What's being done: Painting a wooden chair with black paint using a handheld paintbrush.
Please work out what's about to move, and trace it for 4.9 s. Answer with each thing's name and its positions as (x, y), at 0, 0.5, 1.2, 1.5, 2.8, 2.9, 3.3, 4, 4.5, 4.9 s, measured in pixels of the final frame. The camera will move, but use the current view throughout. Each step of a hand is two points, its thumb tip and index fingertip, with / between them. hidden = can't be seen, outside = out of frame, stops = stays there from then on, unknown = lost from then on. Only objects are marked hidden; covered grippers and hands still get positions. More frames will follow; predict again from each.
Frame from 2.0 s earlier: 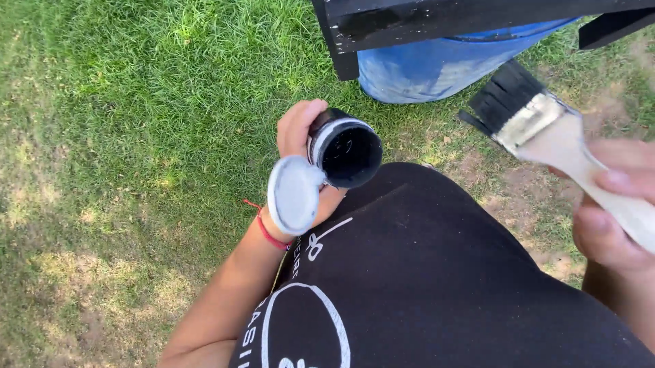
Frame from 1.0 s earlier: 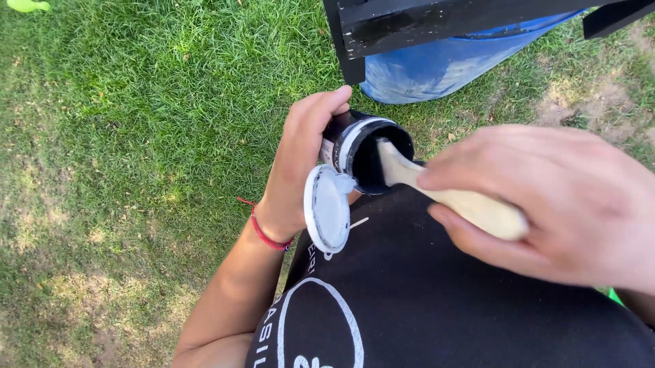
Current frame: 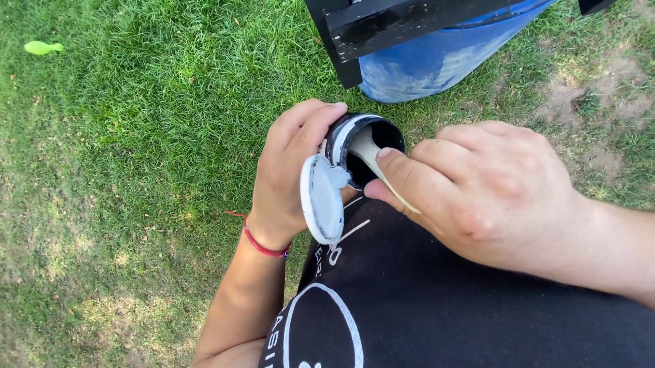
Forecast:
black paint jar with white flip lid: (358, 149) (344, 144) (351, 115) (326, 138) (344, 138) (342, 139) (322, 142) (330, 138) (334, 135) (328, 137)
wooden-handled paintbrush: (372, 156) (400, 145) (500, 82) (574, 43) (474, 43) (459, 49) (531, 28) outside outside outside
left hand: (357, 189)/(339, 110) (350, 180)/(311, 117) (357, 133)/(319, 95) (356, 155)/(312, 130) (362, 159)/(328, 118) (361, 158)/(326, 120) (342, 162)/(308, 123) (349, 160)/(315, 117) (352, 157)/(321, 117) (348, 159)/(315, 118)
right hand: (367, 183)/(386, 151) (431, 134)/(416, 141) (594, 77)/(547, 74) (621, 84)/(594, 63) (475, 75)/(479, 45) (461, 81)/(463, 52) (533, 59)/(533, 37) (606, 27)/outside (648, 4)/outside outside

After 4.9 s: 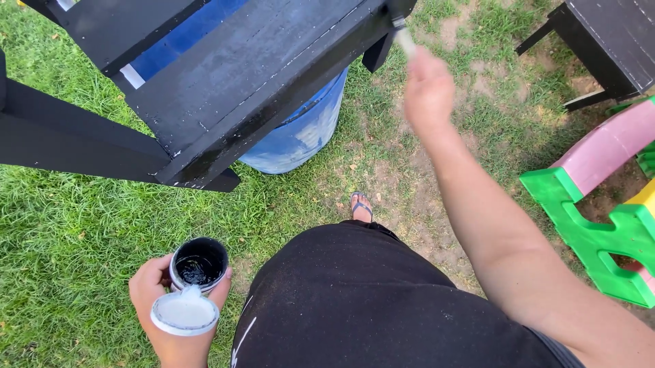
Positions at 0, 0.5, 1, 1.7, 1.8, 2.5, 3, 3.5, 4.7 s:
black paint jar with white flip lid: (199, 267) (197, 265) (195, 276) (162, 316) (144, 323) (140, 307) (150, 304) (150, 309) (111, 343)
wooden-handled paintbrush: (405, 39) (370, 75) (267, 155) (236, 172) (244, 161) (238, 175) (283, 135) (198, 212) (220, 197)
left hand: (227, 275)/(178, 258) (225, 273)/(174, 257) (223, 282)/(178, 269) (197, 318)/(143, 300) (181, 324)/(126, 308) (171, 310)/(122, 295) (178, 306)/(128, 292) (180, 313)/(129, 298) (141, 340)/(84, 338)
right hand: (414, 64)/(402, 64) (376, 99)/(369, 93) (299, 157)/(288, 154) (259, 176)/(265, 185) (277, 168)/(276, 171) (256, 186)/(261, 182) (292, 158)/(291, 154) (223, 218)/(214, 210) (235, 210)/(243, 207)

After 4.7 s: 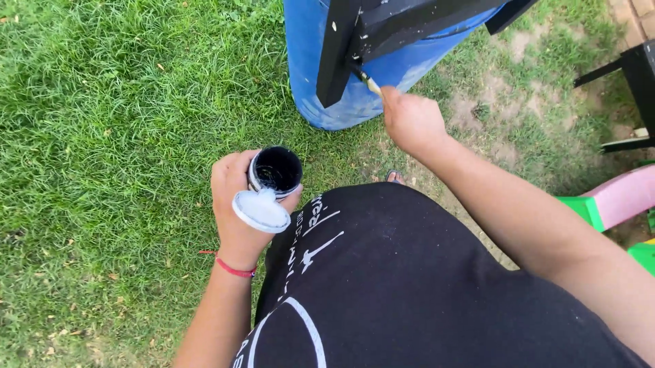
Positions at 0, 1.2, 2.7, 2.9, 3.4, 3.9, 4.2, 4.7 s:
black paint jar with white flip lid: (275, 174) (312, 163) (329, 190) (330, 189) (334, 183) (333, 181) (343, 171) (344, 167)
wooden-handled paintbrush: (372, 85) (379, 76) (385, 69) (395, 79) (380, 60) (404, 60) (402, 74) (426, 40)
left hand: (297, 186)/(260, 155) (334, 177)/(299, 145) (355, 196)/(315, 178) (358, 196)/(318, 178) (359, 189)/(319, 169) (359, 186)/(319, 167) (370, 178)/(330, 158) (369, 174)/(328, 149)
right hand: (385, 102)/(387, 104) (393, 86)/(382, 85) (403, 70)/(400, 72) (406, 84)/(409, 86) (395, 65)/(407, 69) (418, 71)/(427, 72) (412, 84)/(415, 86) (436, 49)/(447, 48)

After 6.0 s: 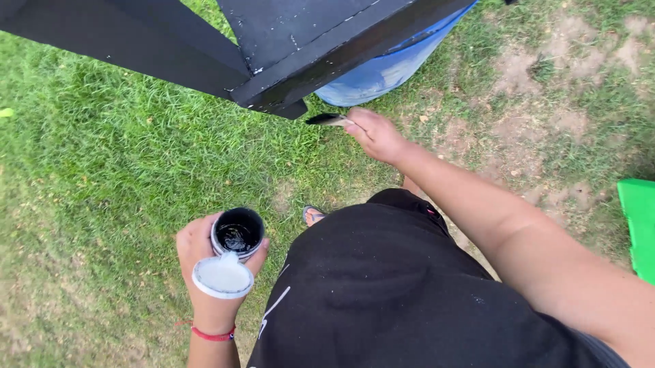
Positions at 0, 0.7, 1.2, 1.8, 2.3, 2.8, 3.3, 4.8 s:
black paint jar with white flip lid: (237, 234) (228, 263) (234, 255) (231, 258) (224, 256) (179, 263) (179, 260) (189, 243)
wooden-handled paintbrush: (338, 121) (322, 132) (333, 128) (314, 110) (352, 101) (293, 146) (283, 135) (342, 92)
left hand: (266, 245)/(225, 221) (255, 267)/(214, 248) (262, 260)/(221, 240) (259, 262)/(219, 242) (251, 260)/(212, 241) (205, 271)/(167, 252) (206, 268)/(163, 252) (218, 251)/(178, 230)
right hand: (345, 124)/(340, 128) (329, 127)/(322, 130) (349, 133)/(344, 118) (314, 126)/(311, 135) (350, 129)/(343, 123) (299, 158)/(296, 161) (296, 155)/(291, 155) (358, 125)/(340, 101)

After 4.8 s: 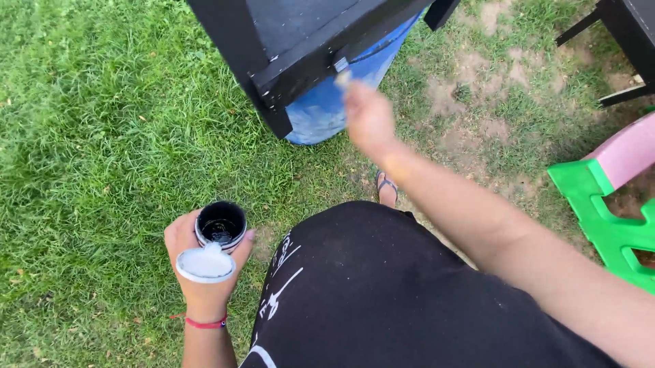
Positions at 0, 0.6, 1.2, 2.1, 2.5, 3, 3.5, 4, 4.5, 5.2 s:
black paint jar with white flip lid: (220, 227) (267, 196) (287, 177) (292, 182) (293, 182) (352, 170) (314, 167) (324, 186) (320, 189) (327, 194)
wooden-handled paintbrush: (343, 75) outside outside outside (428, 24) (461, 57) (502, 98) (437, 187) (402, 185) (350, 184)
left hand: (251, 234)/(208, 215) (297, 206)/(259, 183) (320, 186)/(284, 169) (324, 194)/(289, 171) (325, 192)/(289, 172) (360, 157)/(325, 141) (335, 186)/(272, 152) (338, 184)/(285, 170) (336, 197)/(283, 176) (339, 198)/(295, 180)
right hand: (360, 101)/(342, 84) outside/(520, 16) outside/(526, 13) outside/(498, 7) (440, 32)/(430, 48) unknown

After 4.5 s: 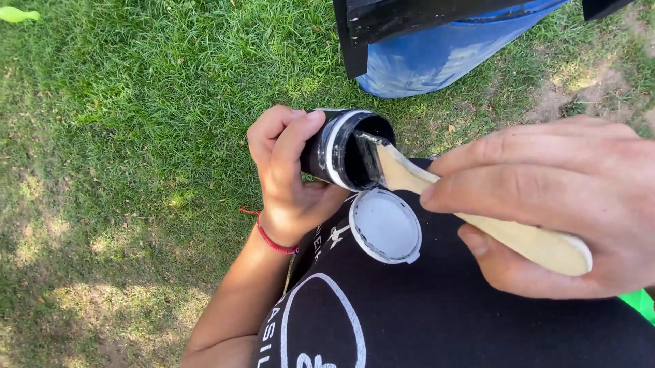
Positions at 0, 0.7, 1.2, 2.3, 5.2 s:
black paint jar with white flip lid: (346, 148) (350, 156) (345, 146) (339, 125) (379, 97)
wooden-handled paintbrush: (425, 184) (373, 158) (442, 141) outside outside
left hand: (359, 163)/(313, 119) (362, 165)/(323, 128) (358, 147)/(310, 121) (374, 152)/(336, 94) (416, 138)/(381, 75)
right hand: (456, 222)/(429, 199) (406, 191)/(383, 178) (474, 145)/(455, 124) outside outside

